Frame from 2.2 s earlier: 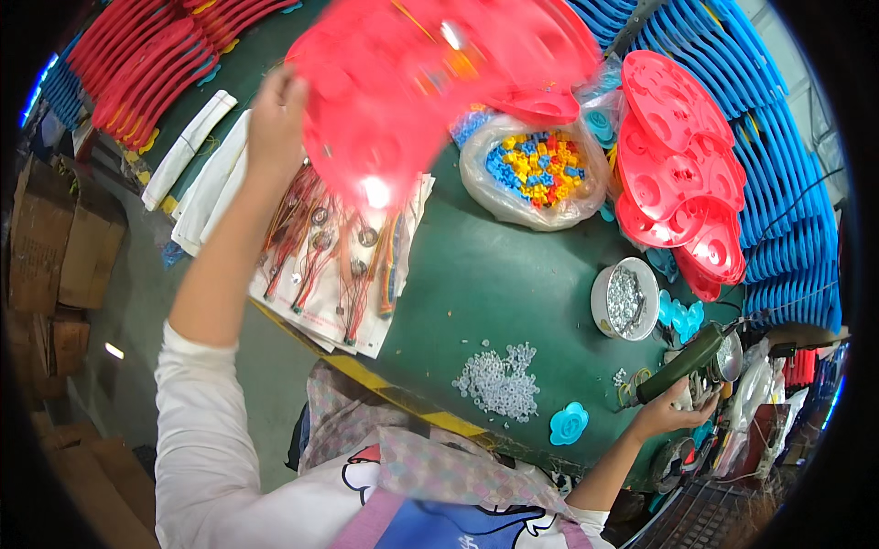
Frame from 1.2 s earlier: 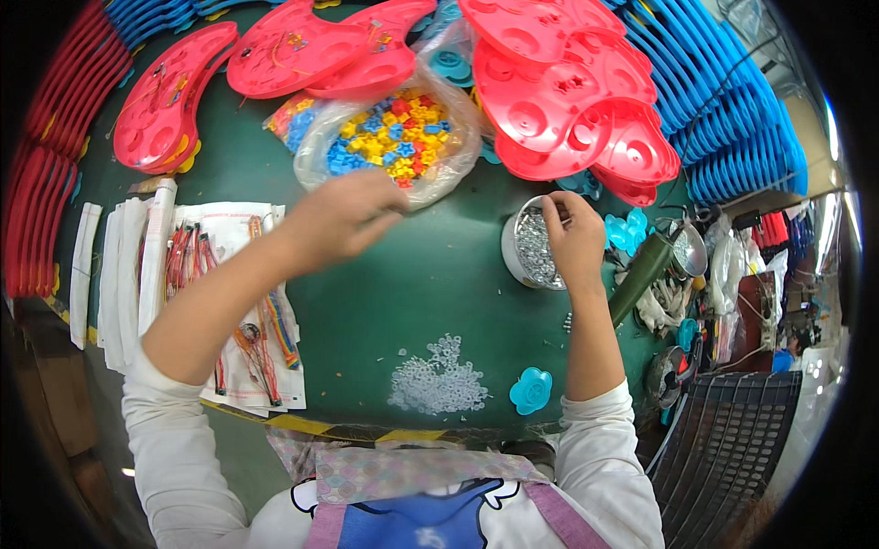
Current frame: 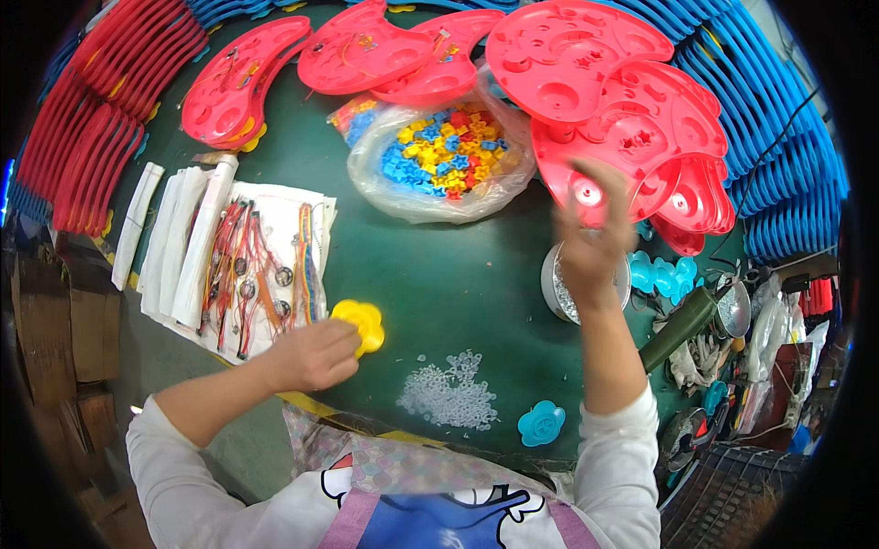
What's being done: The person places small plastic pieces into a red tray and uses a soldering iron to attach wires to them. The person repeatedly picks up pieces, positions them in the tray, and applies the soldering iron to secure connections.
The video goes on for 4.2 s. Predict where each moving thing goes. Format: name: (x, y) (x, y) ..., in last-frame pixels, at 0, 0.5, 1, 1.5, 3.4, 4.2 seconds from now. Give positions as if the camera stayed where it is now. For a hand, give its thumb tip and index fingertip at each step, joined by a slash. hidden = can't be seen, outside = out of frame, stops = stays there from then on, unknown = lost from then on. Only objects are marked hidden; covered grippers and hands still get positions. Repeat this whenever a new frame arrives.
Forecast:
red crescent tray with wiring: (360, 49) (351, 47) (403, 274) (453, 287) (443, 305) (443, 305)
green electric screwdriver: (679, 328) (679, 328) (679, 328) (679, 328) (710, 354) (682, 440)
yellow plastic flower: (358, 327) (339, 349) hidden hidden hidden hidden
left hand: (344, 366)/(340, 360) (314, 281)/(334, 267) (284, 328)/(297, 270) (345, 340)/(348, 271) (579, 331)/(582, 321) (539, 385)/(549, 373)
right hand: (563, 190)/(574, 161) (376, 65)/(370, 61) (594, 340)/(621, 291) (578, 374)/(560, 347) (707, 362)/(695, 341) (695, 482)/(701, 381)

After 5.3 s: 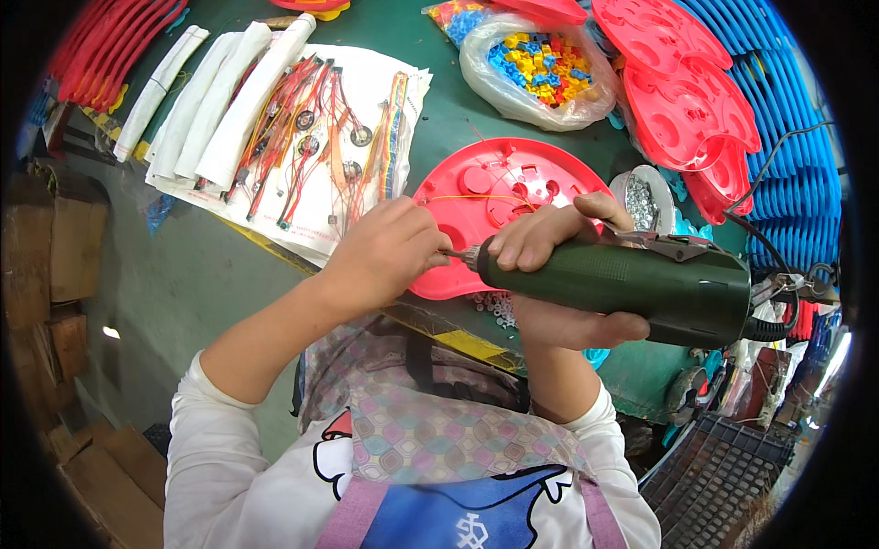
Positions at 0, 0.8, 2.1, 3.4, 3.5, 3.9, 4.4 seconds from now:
red crescent tray with wiring: (505, 203) (512, 209) (516, 222) outside outside stops
green electric screwdriver: (618, 281) (580, 265) (681, 310) (710, 295) (709, 285) stops
left hand: (440, 267)/(438, 249) (443, 300)/(426, 262) (434, 284)/(431, 241) outside (345, 5)/(341, 7) (528, 102)/(535, 84) (534, 94)/(541, 81)
right hand: (651, 364)/(587, 189) (578, 305)/(522, 183) (697, 368)/(678, 238) (710, 296)/(733, 301) (681, 271)/(696, 262) (566, 186)/(576, 161) (684, 195)/(686, 189)

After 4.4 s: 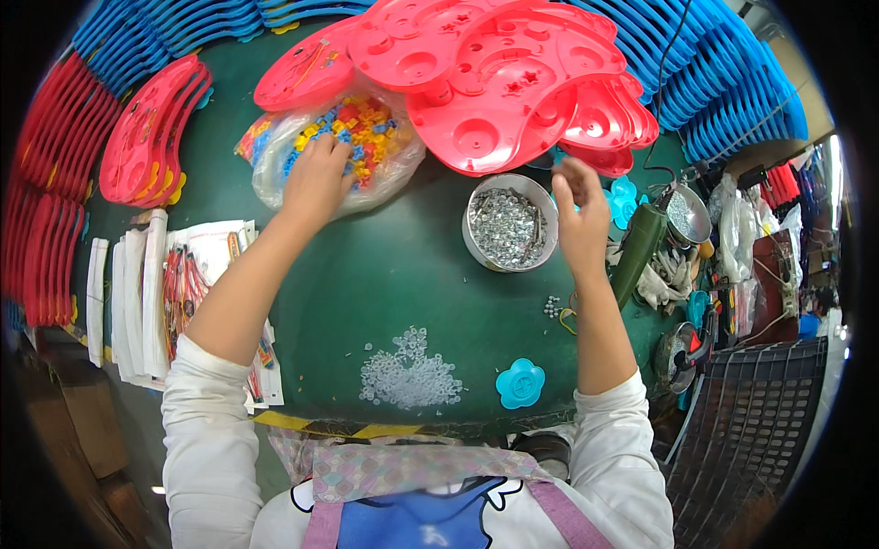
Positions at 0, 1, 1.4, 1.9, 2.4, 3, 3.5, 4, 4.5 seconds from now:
red crescent tray with wiring: (309, 69) (309, 69) (309, 69) (309, 69) (286, 57) (355, 321) (399, 300) (403, 295) (408, 296)
yellow plastic flower: hidden hidden (422, 115) (315, 358) (315, 358) hidden hidden hidden hidden
left hand: (354, 172)/(353, 155) (468, 95)/(446, 52) (404, 128)/(400, 114) (309, 272)/(308, 262) (271, 76)/(281, 68) (219, 337)/(229, 314) (307, 347)/(283, 323) (315, 349)/(286, 319) (345, 280)/(340, 260)
right hand: (555, 175)/(559, 165) (593, 102)/(571, 99) (584, 117)/(571, 113) (565, 131)/(567, 124) (582, 180)/(603, 159) (546, 339)/(539, 267) (520, 304)/(518, 278) (523, 293)/(521, 271) (637, 267)/(641, 256)

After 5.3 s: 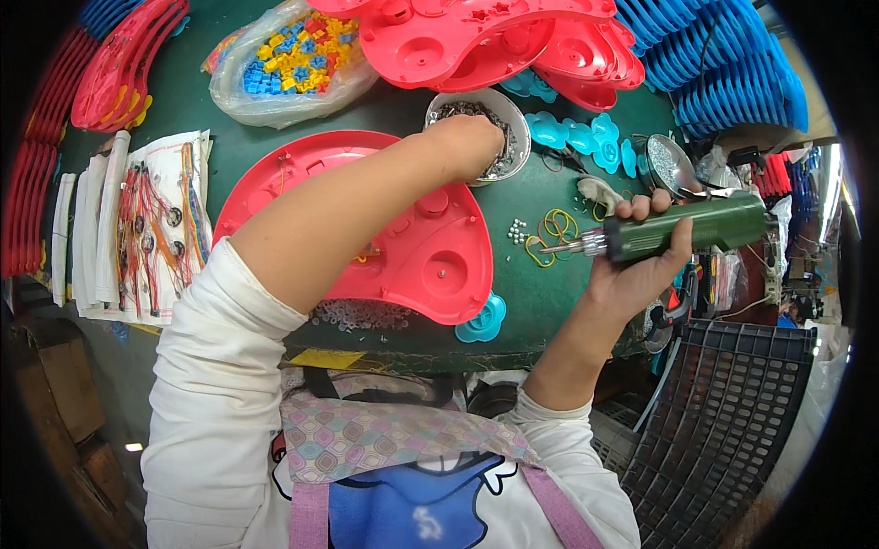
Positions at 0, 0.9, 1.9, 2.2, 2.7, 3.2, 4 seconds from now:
red crescent tray with wiring: (378, 226) (378, 226) (342, 205) (341, 201) (343, 197) (338, 202) (280, 138)
green electric screwdriver: (680, 229) (408, 265) (368, 245) (367, 245) (364, 242) (355, 229) (655, 235)
left hand: (467, 170)/(477, 158) (276, 286)/(265, 260) (293, 326)/(266, 288) (293, 326)/(267, 287) (293, 326)/(264, 290) (295, 325)/(269, 290) (155, 207)/(160, 179)
right hand: (691, 226)/(674, 195) (313, 324)/(312, 172) (260, 280)/(278, 187) (257, 281)/(275, 188) (251, 279)/(275, 190) (247, 275)/(256, 192) (655, 222)/(652, 223)

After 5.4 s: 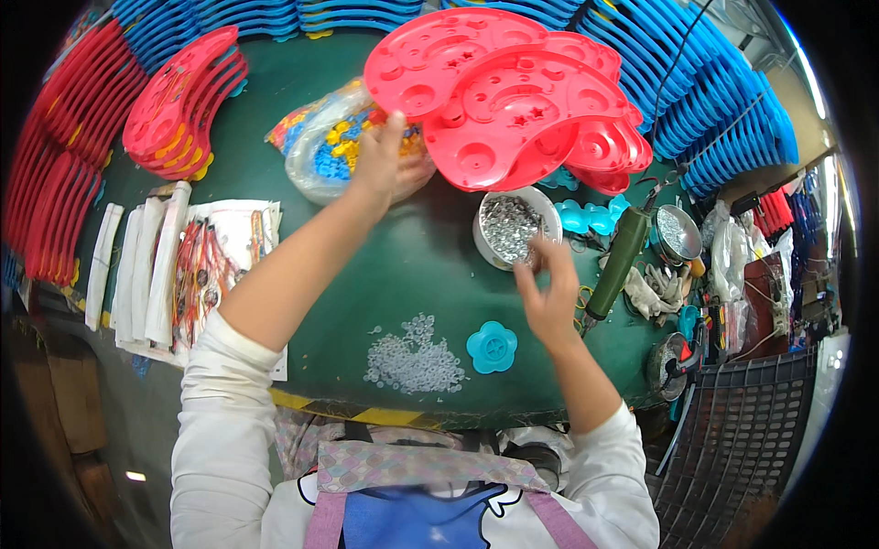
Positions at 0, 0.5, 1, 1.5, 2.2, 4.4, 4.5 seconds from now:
red crescent tray without wiring: hidden hidden (563, 77) (548, 71) (517, 97) (409, 313) (404, 313)
stack of red crescent trays: (522, 107) (559, 77) (596, 132) (597, 128) (569, 145) stops
yellow plastic flower: hidden (461, 113) (462, 124) (464, 124) (341, 286) hidden hidden
left hand: (397, 111)/(400, 126) (475, 40)/(461, 27) (452, 122)/(450, 103) (444, 159)/(455, 126) (323, 299)/(342, 280) (313, 351)/(293, 324) (312, 351)/(292, 324)
right hand: (514, 266)/(534, 242) (555, 118)/(546, 110) (532, 118)/(538, 117) (548, 103)/(554, 106) (578, 128)/(573, 110) (508, 336)/(516, 307) (506, 335)/(514, 306)

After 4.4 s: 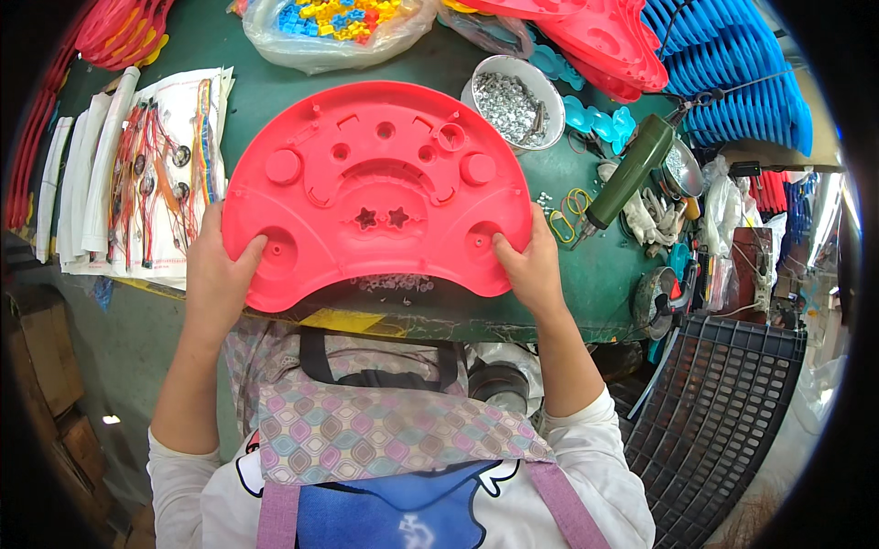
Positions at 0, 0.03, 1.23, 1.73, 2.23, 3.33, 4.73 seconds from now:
small blue star piece: hidden hidden hidden (350, 10) (316, 39) (347, 210) (355, 215)
small yellow star piece: hidden hidden hidden hidden hidden (372, 185) (386, 215)
left hand: (258, 237)/(237, 205) (257, 238)/(236, 205) (339, 40)/(345, 23) (342, 16)/(340, 5) (311, 47)/(319, 30) (338, 222)/(345, 196) (353, 290)/(354, 279)
right hand: (493, 233)/(504, 201) (490, 232)/(501, 200) (466, 181)/(474, 142) (369, 56)/(377, 29) (350, 59)/(347, 42) (378, 197)/(374, 172) (407, 303)/(403, 293)

